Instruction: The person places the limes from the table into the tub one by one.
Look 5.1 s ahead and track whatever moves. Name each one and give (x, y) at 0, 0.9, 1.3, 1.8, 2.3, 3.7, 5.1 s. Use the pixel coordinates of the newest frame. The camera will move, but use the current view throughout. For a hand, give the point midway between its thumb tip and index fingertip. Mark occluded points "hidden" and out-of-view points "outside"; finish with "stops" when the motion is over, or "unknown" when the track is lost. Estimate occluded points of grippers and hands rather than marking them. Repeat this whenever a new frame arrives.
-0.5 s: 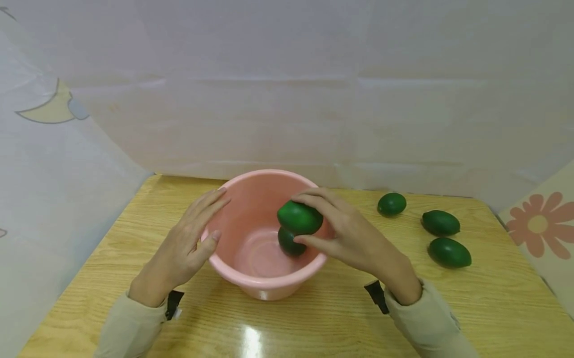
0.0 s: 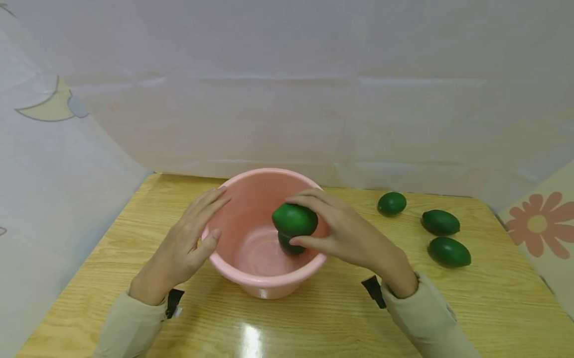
green lime: (295, 220) (287, 231) (286, 233) (248, 262) stops
right hand: (293, 225) (285, 237) (286, 238) (285, 234) (284, 232) (309, 219) (354, 217)

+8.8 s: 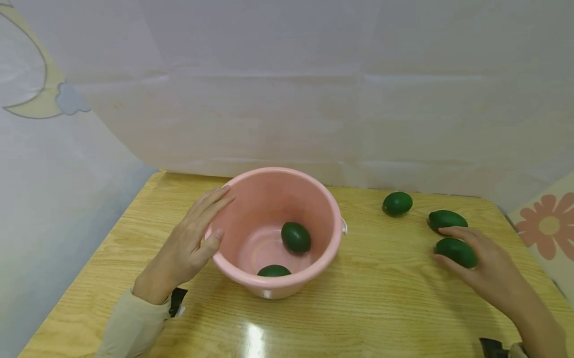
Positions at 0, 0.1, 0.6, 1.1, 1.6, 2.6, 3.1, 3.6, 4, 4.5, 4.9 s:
green lime: (456, 253) (456, 253) (456, 253) (456, 253) (456, 253) (455, 259) (455, 261) (455, 259) (450, 256) (441, 254) (434, 253)
right hand: (445, 245) (447, 245) (456, 247) (455, 249) (457, 251) (454, 260) (454, 260) (454, 258) (449, 256) (441, 256) (434, 254)

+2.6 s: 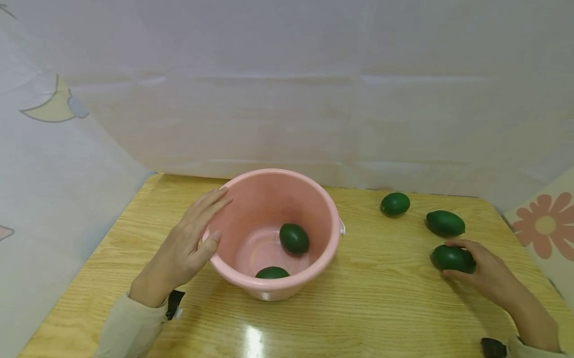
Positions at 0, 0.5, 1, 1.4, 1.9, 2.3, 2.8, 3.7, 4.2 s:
green lime: (453, 260) (452, 261) (452, 259) (448, 256) (439, 255) (432, 253) (419, 248) (397, 241) (387, 235)
right hand: (451, 260) (451, 260) (452, 258) (447, 257) (439, 256) (432, 254) (420, 249) (396, 244) (388, 237)

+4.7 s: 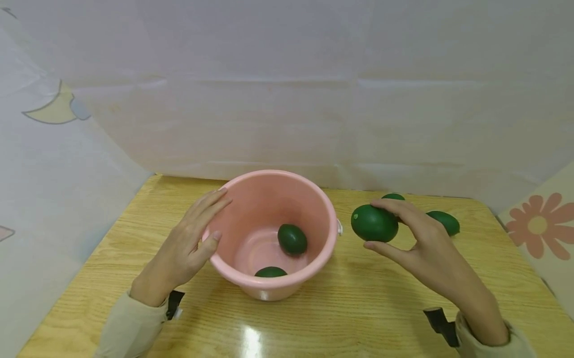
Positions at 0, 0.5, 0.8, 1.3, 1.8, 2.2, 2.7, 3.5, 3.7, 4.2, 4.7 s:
green lime: (374, 224) (360, 217) (353, 216) (333, 217) (318, 219) (305, 220) (293, 222) (280, 226) (281, 229) (281, 234) (256, 232)
right hand: (375, 229) (363, 222) (354, 221) (336, 226) (319, 227) (306, 229) (292, 229) (280, 232) (280, 235) (280, 240) (280, 234)

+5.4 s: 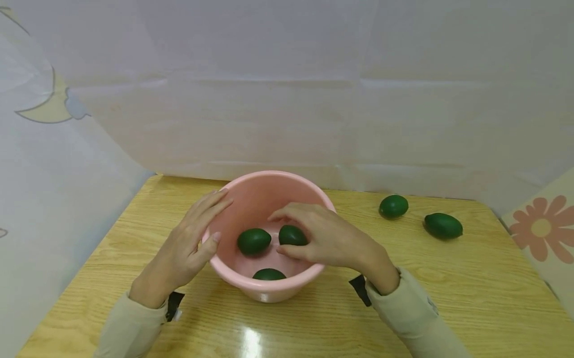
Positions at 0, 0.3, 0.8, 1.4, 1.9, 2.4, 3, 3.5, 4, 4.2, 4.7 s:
right hand: (281, 235) (280, 237) (283, 233) (292, 225) (307, 217) (325, 211) (343, 206) (355, 206) (359, 212) (361, 212) (370, 216)

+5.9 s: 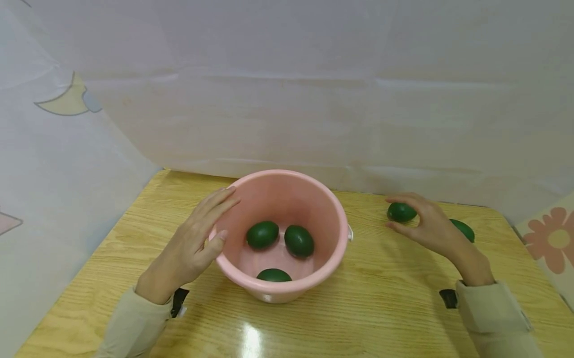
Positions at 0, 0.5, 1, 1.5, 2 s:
right hand: (393, 215) (395, 213) (399, 212) (403, 210) (404, 208)

